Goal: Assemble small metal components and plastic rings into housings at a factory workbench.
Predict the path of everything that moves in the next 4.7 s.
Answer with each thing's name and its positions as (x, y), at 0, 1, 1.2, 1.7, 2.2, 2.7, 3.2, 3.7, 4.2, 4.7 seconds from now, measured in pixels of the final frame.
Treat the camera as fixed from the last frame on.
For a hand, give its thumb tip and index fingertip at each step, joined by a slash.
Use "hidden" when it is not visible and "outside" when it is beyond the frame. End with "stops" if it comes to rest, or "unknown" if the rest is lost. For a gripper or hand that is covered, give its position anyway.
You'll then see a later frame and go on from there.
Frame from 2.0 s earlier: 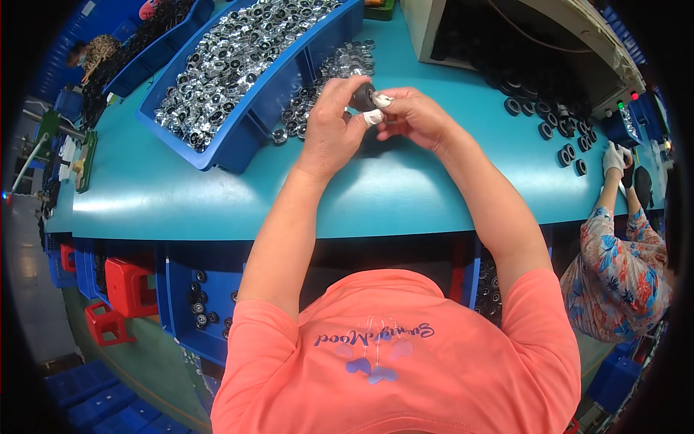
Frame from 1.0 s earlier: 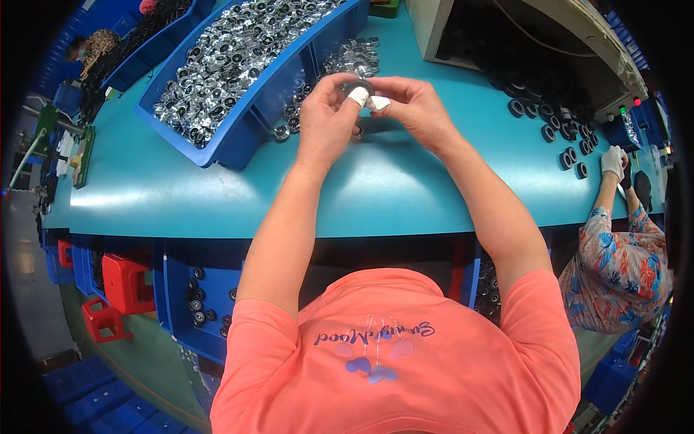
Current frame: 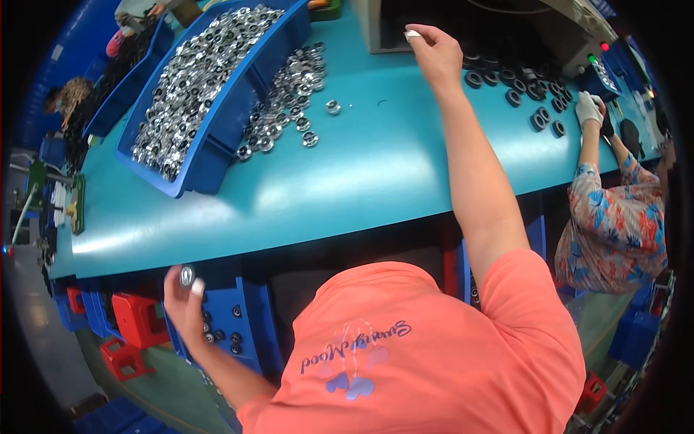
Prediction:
black rubber tire ring: hidden (384, 25) (318, 52) (283, 98) (281, 99) (287, 103) (286, 102) (293, 101) (302, 103) (292, 102)
chrome wheel hub: (333, 106) (333, 106) (333, 106) (333, 106) (330, 101) (321, 84) (314, 90) (316, 95) (311, 103) (296, 103)
left hand: (198, 285)/(180, 270) (305, 104)/(317, 95) (281, 91)/(302, 79) (258, 94)/(286, 79) (260, 98)/(277, 81) (261, 100)/(287, 97) (260, 100)/(287, 89) (273, 98)/(294, 88) (294, 100)/(306, 92) (296, 102)/(300, 89)
right hand: (408, 39)/(408, 32) (380, 44)/(383, 32) (333, 70)/(327, 54) (329, 110)/(325, 91) (328, 110)/(322, 99) (322, 92)/(316, 77) (317, 102)/(309, 81) (312, 107)/(311, 87) (313, 112)/(312, 92) (309, 107)/(303, 87)

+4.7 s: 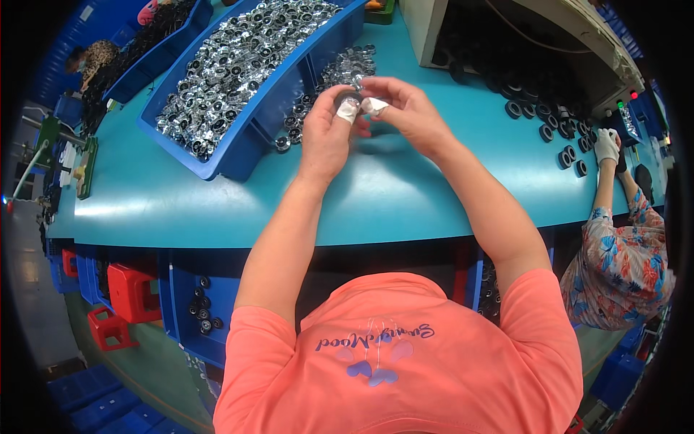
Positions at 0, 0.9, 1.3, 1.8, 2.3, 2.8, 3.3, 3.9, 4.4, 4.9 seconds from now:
black rubber tire ring: (347, 102) (347, 102) (341, 103) (351, 98) (356, 101) (361, 104) (365, 109) (279, 164) hidden hidden
chrome wheel hub: (350, 103) (347, 105) (340, 105) (352, 99) (356, 101) (361, 104) (365, 109) (280, 164) hidden hidden
black rubber tire ring: (457, 72) (457, 72) (457, 72) (457, 72) (457, 72) (457, 72) (457, 72) (462, 74) (407, 84) (371, 101)
chrome wheel hub: hidden hidden hidden hidden hidden hidden hidden (341, 138) (341, 138) (352, 125)
left hand: (352, 103)/(357, 90) (352, 101)/(355, 92) (345, 99)/(351, 90) (355, 109)/(351, 83) (357, 130)/(364, 97) (373, 119)/(366, 88) (380, 124)/(371, 94) (296, 171)/(278, 150) (231, 241)/(210, 222) (373, 120)/(363, 88)
right hand: (366, 111)/(360, 88) (363, 110)/(357, 96) (359, 115)/(353, 100) (364, 106)/(358, 91) (363, 113)/(359, 103) (376, 92)/(362, 93) (374, 94)/(363, 92) (454, 76)/(462, 59) (402, 88)/(397, 63) (373, 106)/(363, 91)

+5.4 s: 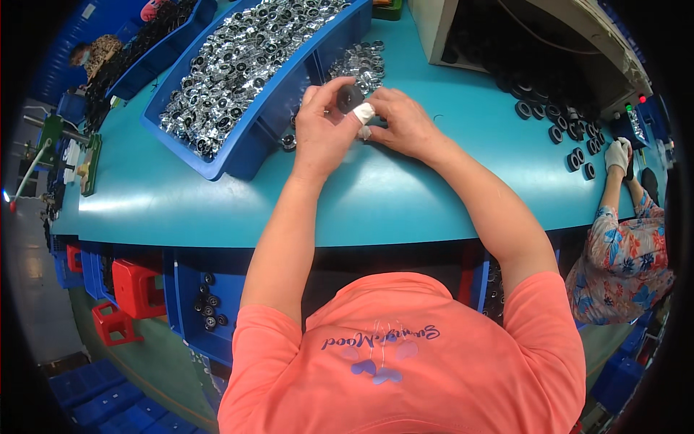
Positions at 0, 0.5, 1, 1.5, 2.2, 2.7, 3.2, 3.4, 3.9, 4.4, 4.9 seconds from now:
black rubber tire ring: (349, 99) (347, 96) (349, 97) (358, 106) (352, 104) (350, 102) (347, 107) (351, 106) (351, 103) (366, 116) (356, 106)
chrome wheel hub: (371, 109) (383, 95) (385, 89) (369, 107) (352, 105) (348, 103) (348, 106) (349, 105) (351, 102) (354, 104) (356, 105)
left hand: (366, 107)/(354, 84) (336, 107)/(351, 77) (332, 96)/(353, 76) (358, 105)/(361, 88) (355, 104)/(361, 94) (352, 100)/(360, 88) (352, 100)/(356, 89) (353, 105)/(360, 92) (369, 118)/(359, 83) (373, 129)/(374, 96) (377, 118)/(362, 90)
right hand: (366, 134)/(362, 111) (379, 108)/(378, 89) (389, 105)/(374, 71) (379, 113)/(375, 98) (367, 120)/(356, 101) (365, 118)/(358, 99) (365, 118)/(356, 99) (370, 115)/(359, 100) (370, 110)/(359, 94) (371, 112)/(365, 104) (376, 102)/(361, 95)

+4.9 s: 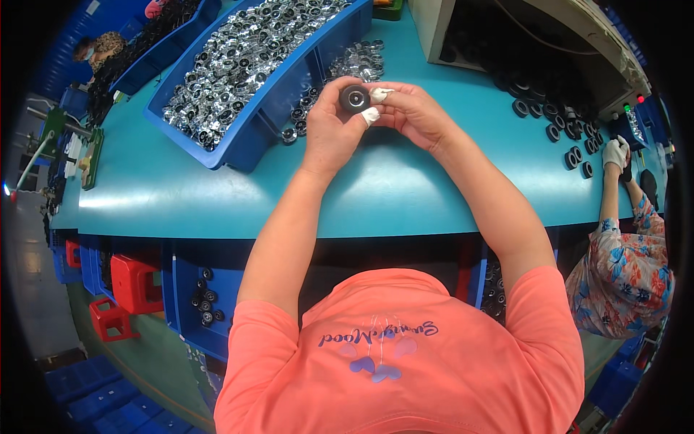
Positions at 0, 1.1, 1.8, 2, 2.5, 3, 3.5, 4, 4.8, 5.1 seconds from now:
black rubber tire ring: (355, 99) (219, 212) hidden hidden hidden hidden hidden hidden hidden hidden
chrome wheel hub: (356, 99) (219, 210) hidden hidden hidden hidden hidden hidden hidden hidden
black rubber tire ring: hidden hidden (397, 84) (361, 85) (344, 85) (345, 89) (346, 89) (356, 91) (361, 94) (363, 93)
chrome wheel hub: hidden (362, 125) hidden hidden hidden hidden (384, 100) (383, 89) (371, 92) (370, 91)
left hand: (375, 112)/(362, 84) (239, 204)/(218, 184) (356, 101)/(370, 92) (344, 72)/(376, 66) (321, 74)/(353, 63) (321, 76)/(352, 66) (326, 78)/(352, 67) (344, 86)/(360, 73) (351, 87)/(367, 76) (357, 89)/(367, 78)
right hand: (375, 96)/(361, 90) (454, 57)/(452, 48) (400, 104)/(404, 77) (381, 97)/(381, 68) (356, 140)/(353, 118) (348, 151)/(348, 132) (380, 115)/(379, 96) (381, 105)/(382, 83) (377, 107)/(382, 95) (380, 106)/(381, 92)

